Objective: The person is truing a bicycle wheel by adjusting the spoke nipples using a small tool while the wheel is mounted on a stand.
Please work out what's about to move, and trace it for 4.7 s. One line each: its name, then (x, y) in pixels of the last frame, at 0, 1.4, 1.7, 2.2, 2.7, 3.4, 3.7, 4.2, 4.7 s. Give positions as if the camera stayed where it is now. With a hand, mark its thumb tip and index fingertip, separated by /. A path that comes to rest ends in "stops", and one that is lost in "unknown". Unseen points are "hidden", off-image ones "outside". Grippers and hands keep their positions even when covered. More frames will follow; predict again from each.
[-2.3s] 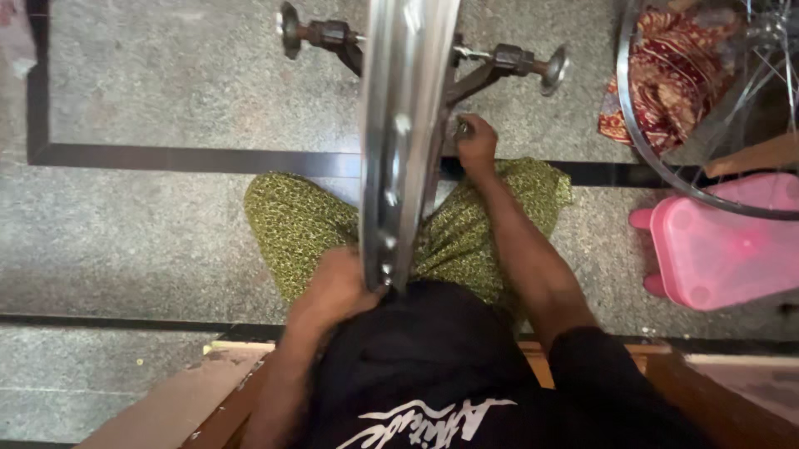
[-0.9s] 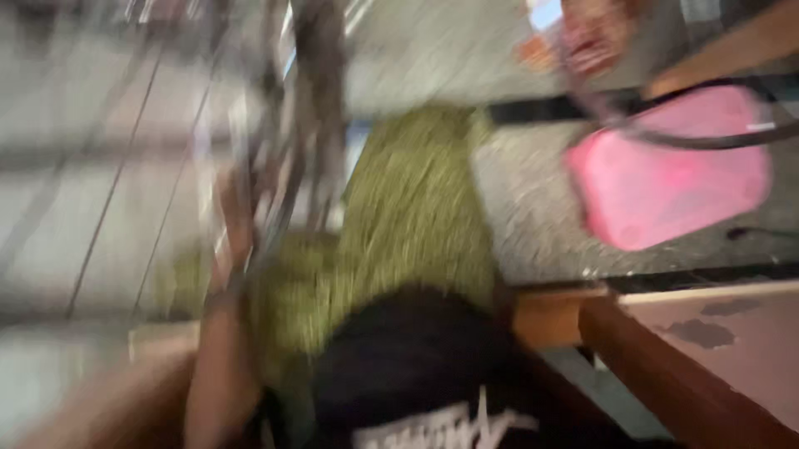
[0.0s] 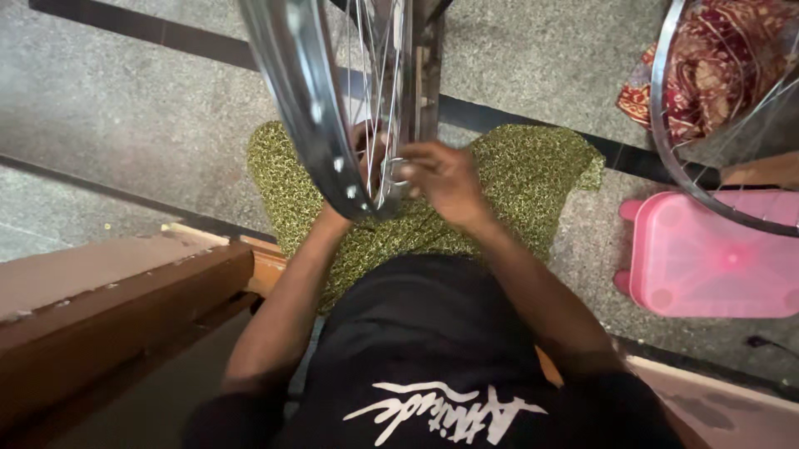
silver bicycle wheel (truing): (337, 94) (302, 83) (356, 59) outside outside outside outside outside outside
left hand: (384, 140)/(381, 119) (346, 148)/(355, 139) (306, 168)/(338, 133) (267, 145)/(227, 59) (272, 49)/outside (269, 72)/outside outside (225, 67)/outside (250, 49)/outside
right hand: (404, 164)/(399, 149) (368, 158)/(360, 138) (332, 172)/(326, 111) (257, 83)/(290, 15) (321, 6)/outside (282, 19)/outside outside outside (334, 14)/outside

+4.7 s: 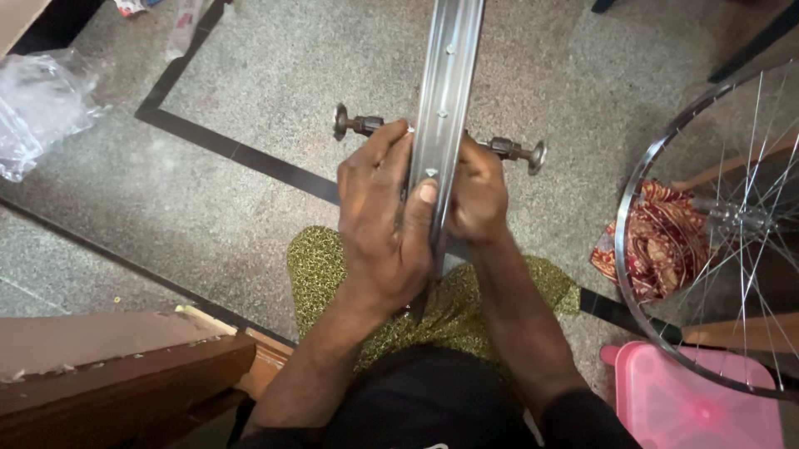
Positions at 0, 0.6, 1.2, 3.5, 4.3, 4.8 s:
silver bicycle wheel (truing): (442, 131) (436, 136) (434, 136) (429, 183) (385, 203) (382, 203)
small ring-shaped spoke wrench: hidden hidden hidden (495, 184) (462, 283) (460, 286)
left hand: (421, 185)/(412, 134) (410, 184)/(420, 130) (418, 161)/(415, 114) (432, 154)/(411, 103) (404, 217)/(406, 225) (405, 219)/(408, 225)
right hand: (442, 171)/(417, 154) (425, 149)/(424, 144) (447, 147)/(421, 137) (502, 199)/(500, 194) (466, 278)/(464, 279) (462, 281)/(460, 282)

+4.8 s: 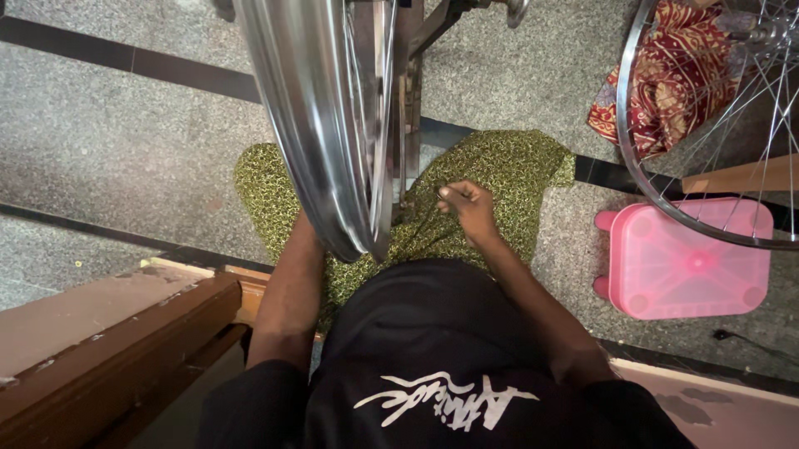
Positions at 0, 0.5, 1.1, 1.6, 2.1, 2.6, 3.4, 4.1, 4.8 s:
silver bicycle wheel (truing): (331, 118) (335, 118) (335, 118) (341, 118) (340, 119) (337, 122) (329, 130) (347, 111) (324, 71)
small ring-shaped spoke wrench: (443, 197) (443, 197) (447, 194) (435, 198) (406, 209) (396, 207) (384, 243) (423, 165) hidden
left hand: (364, 134)/(369, 141) (367, 133)/(371, 138) (366, 133)/(370, 135) (377, 138)/(380, 137) (374, 131)/(377, 128) (367, 130)/(370, 124) (357, 145)/(361, 131) (353, 211)/(372, 206) (285, 147)/(280, 49)
right hand: (445, 191)/(443, 192) (445, 191)/(443, 191) (452, 186)/(447, 184) (438, 197)/(431, 183) (398, 241)/(399, 221) (393, 225)/(390, 211) (374, 261)/(384, 249) (426, 176)/(430, 164) (358, 98)/(338, 110)

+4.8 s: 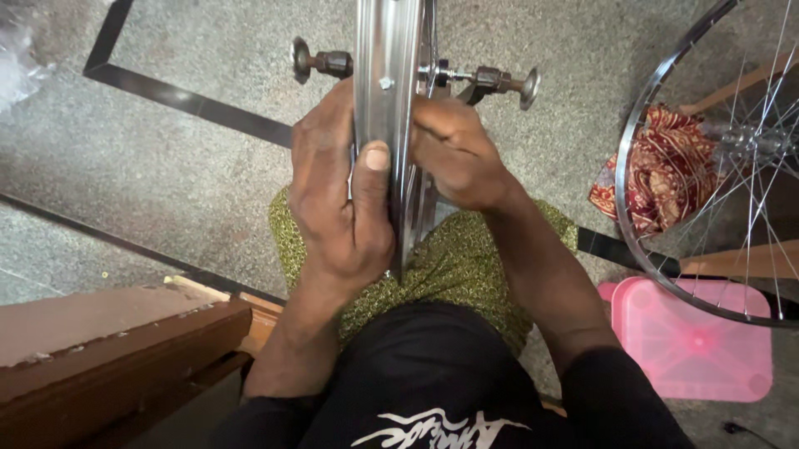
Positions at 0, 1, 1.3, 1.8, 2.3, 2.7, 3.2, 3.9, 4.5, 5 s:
silver bicycle wheel (truing): (392, 112) (405, 99) (408, 91) (425, 91) (433, 84) (428, 82) (433, 71) (419, 76) (426, 77) (426, 72)
left hand: (369, 154)/(374, 91) (331, 162)/(344, 97) (382, 173)/(375, 120) (387, 223)/(381, 172) (394, 230)/(376, 181) (394, 222)/(375, 172) (389, 168)/(387, 111) (378, 180)/(358, 117) (387, 162)/(370, 103) (382, 196)/(382, 168)
right hand: (408, 137)/(388, 146) (361, 141)/(379, 101) (407, 177)/(400, 145) (439, 97)/(423, 81) (380, 89)/(414, 94) (406, 102)/(427, 77) (444, 19)/(442, 18) (428, 115)/(400, 96) (389, 132)/(418, 122) (384, 41)/(382, 25)

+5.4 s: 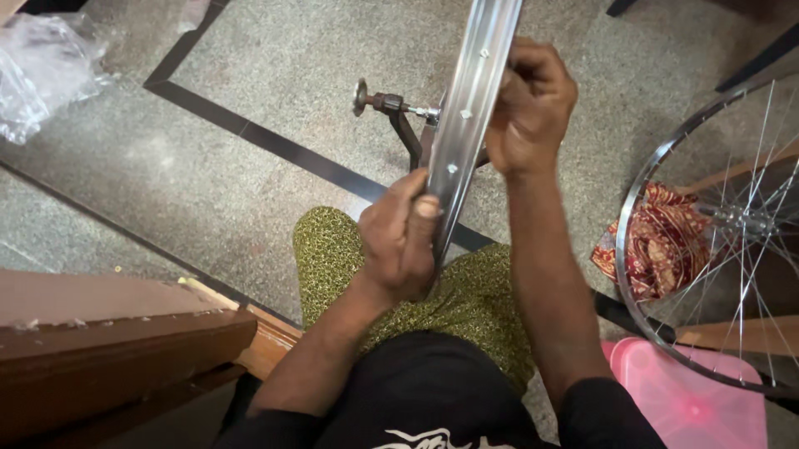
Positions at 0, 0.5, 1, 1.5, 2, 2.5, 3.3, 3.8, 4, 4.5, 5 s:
silver bicycle wheel (truing): (462, 131) (458, 130) (466, 121) (465, 129) (442, 200) (419, 213) stops
small ring-shaped spoke wrench: hidden hidden hidden (417, 174) (509, 211) (447, 257) (451, 251) stops
left hand: (426, 199)/(434, 173) (436, 189)/(435, 156) (440, 202)/(428, 164) (439, 214)/(428, 182) (488, 117)/(470, 92) (384, 257)/(387, 272) (394, 283)/(393, 291) (401, 311)/(410, 294) (401, 311)/(410, 298) (403, 311)/(408, 291) (409, 311)/(417, 300)
right hand: (490, 79)/(497, 66) (466, 159)/(446, 147) (454, 190)/(465, 175) (417, 195)/(416, 167) (517, 216)/(521, 213) (444, 260)/(447, 259) (442, 255)/(441, 252) stops

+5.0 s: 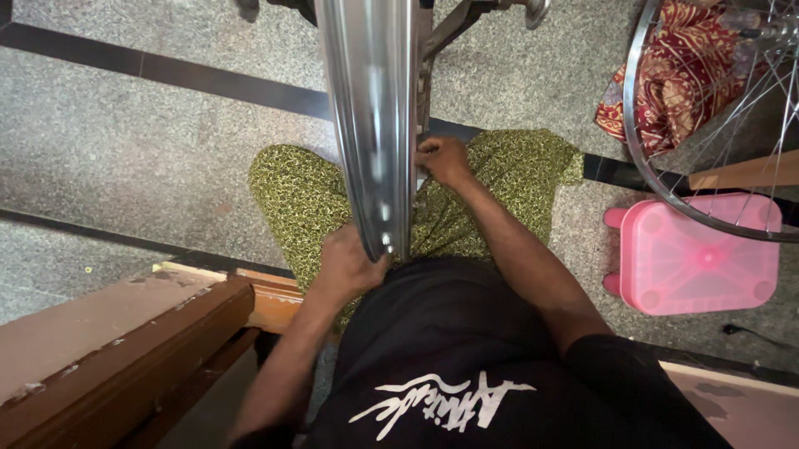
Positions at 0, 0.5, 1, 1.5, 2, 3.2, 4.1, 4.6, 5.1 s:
silver bicycle wheel (truing): (375, 118) (371, 115) (335, 113) (350, 79) (348, 61) (374, 43) (380, 32) (364, 24) (401, 27)
small ring-shaped spoke wrench: (426, 147) (427, 145) (421, 138) (393, 129) (385, 119) hidden hidden hidden hidden
left hand: (383, 245)/(388, 233) (390, 247)/(373, 233) (361, 253)/(345, 218) (337, 172)/(321, 100) (316, 107)/(303, 20) (319, 193)/(324, 116) (326, 34)/outside (338, 181)/(297, 78) (365, 180)/(326, 85)
right hand: (415, 158)/(417, 153) (412, 158)/(417, 156) (423, 144)/(422, 135) (374, 138)/(367, 127) (313, 100)/(361, 95) (351, 105)/(382, 76) (337, 57)/(375, 58) (391, 17)/(359, 12) (360, 74)/(367, 46)

